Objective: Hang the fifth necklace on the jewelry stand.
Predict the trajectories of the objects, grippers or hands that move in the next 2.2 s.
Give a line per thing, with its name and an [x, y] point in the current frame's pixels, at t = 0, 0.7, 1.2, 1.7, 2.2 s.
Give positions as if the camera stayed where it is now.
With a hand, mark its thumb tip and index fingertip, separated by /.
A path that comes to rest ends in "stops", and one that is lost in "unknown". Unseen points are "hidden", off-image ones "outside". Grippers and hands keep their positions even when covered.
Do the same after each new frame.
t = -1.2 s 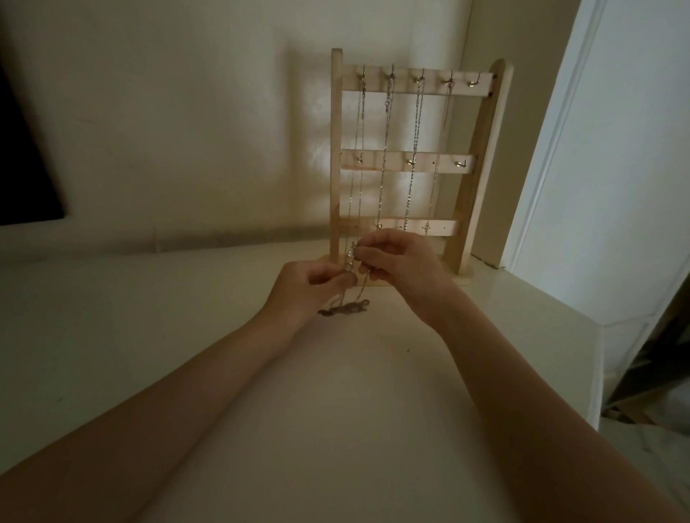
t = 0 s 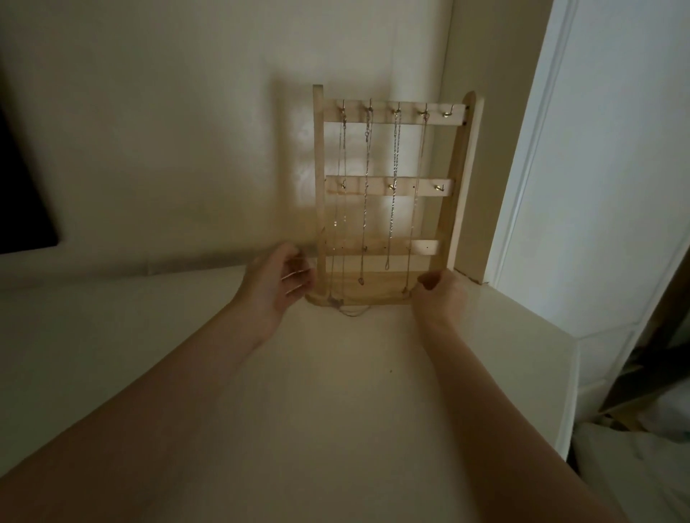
thin silver chain necklace with pendant: [356, 311] [413, 221] [439, 169] [447, 194] [445, 193]
left hand: [299, 253]/[304, 255] [423, 141]/[429, 141] [435, 94]/[439, 88] [443, 138]/[446, 143] [427, 189]/[439, 177]
right hand: [427, 285]/[424, 275] [436, 150]/[429, 154] [469, 75]/[463, 79] [458, 136]/[453, 137] [457, 188]/[464, 192]

